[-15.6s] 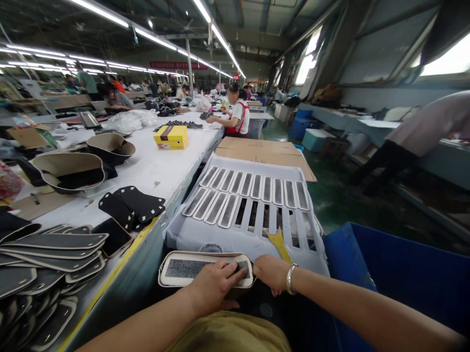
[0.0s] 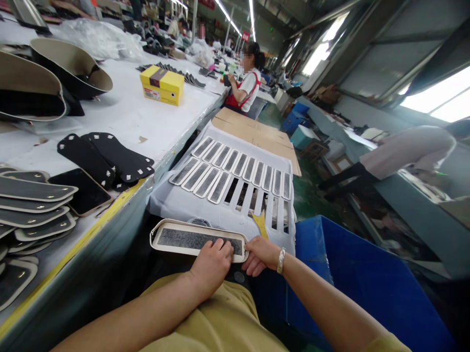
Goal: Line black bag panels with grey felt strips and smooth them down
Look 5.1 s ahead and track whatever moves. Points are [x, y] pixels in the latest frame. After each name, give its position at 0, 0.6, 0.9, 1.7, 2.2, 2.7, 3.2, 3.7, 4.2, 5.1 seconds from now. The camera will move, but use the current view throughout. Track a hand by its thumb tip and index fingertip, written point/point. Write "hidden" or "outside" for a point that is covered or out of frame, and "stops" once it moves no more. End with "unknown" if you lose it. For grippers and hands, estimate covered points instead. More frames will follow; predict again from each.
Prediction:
black bag with cream-edged grey felt panel: [198, 242] [199, 242] [199, 242] [209, 244] [208, 244] [209, 246] [210, 245] stops
left hand: [230, 258]/[232, 251] [229, 256]/[231, 252] [230, 256]/[233, 250] [165, 221]/[161, 208] [164, 220]/[163, 227] [165, 224]/[159, 236] [163, 229]/[156, 243] [161, 231]/[157, 244] [171, 223]/[160, 234] [164, 222]/[162, 234]
right hand: [243, 249]/[244, 263] [248, 245]/[247, 257] [246, 245]/[248, 257] [237, 242]/[247, 257] stops

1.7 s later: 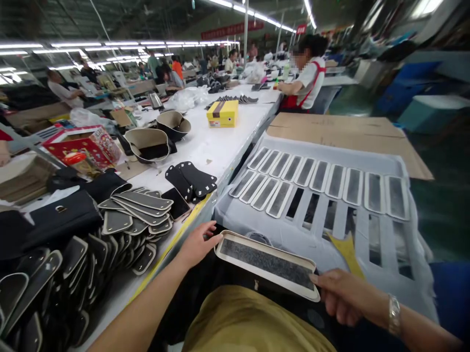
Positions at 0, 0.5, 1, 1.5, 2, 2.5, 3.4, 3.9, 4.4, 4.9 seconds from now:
left hand: [224, 235]/[221, 223] [223, 234]/[223, 240] [224, 238]/[220, 247] [223, 241]/[217, 253] [221, 244]/[218, 255] [229, 237]/[220, 246] [224, 236]/[222, 246] [230, 234]/[228, 241] [224, 234]/[226, 239] [221, 239]/[217, 241]

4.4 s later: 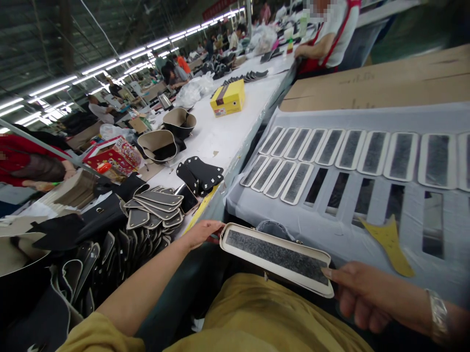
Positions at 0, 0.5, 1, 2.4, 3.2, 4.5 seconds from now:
left hand: [225, 226]/[230, 230] [223, 231]/[222, 233] [227, 233]/[225, 230] [223, 232]/[218, 235] [221, 235]/[217, 238] [281, 245]/[286, 248]

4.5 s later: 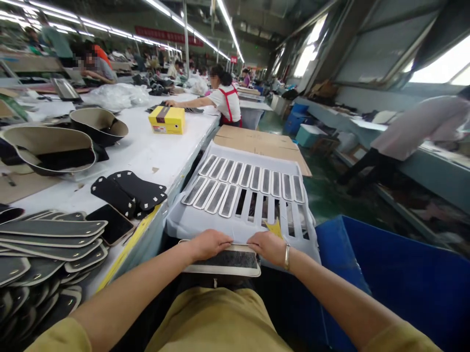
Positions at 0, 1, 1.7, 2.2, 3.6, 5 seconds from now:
black bag with cream-edged grey felt panel: [222, 261] [224, 265] [223, 272] [223, 266] [218, 262] [216, 262]
left hand: [229, 245]/[232, 247] [237, 250]/[242, 255] [235, 261]/[240, 259] [243, 247]/[235, 253] [227, 247]/[229, 246] [209, 246]/[217, 242]
right hand: [249, 245]/[249, 249] [251, 249]/[252, 254] [254, 260]/[252, 261] [253, 257]/[251, 256] [234, 249]/[232, 247] [220, 245]/[219, 246]

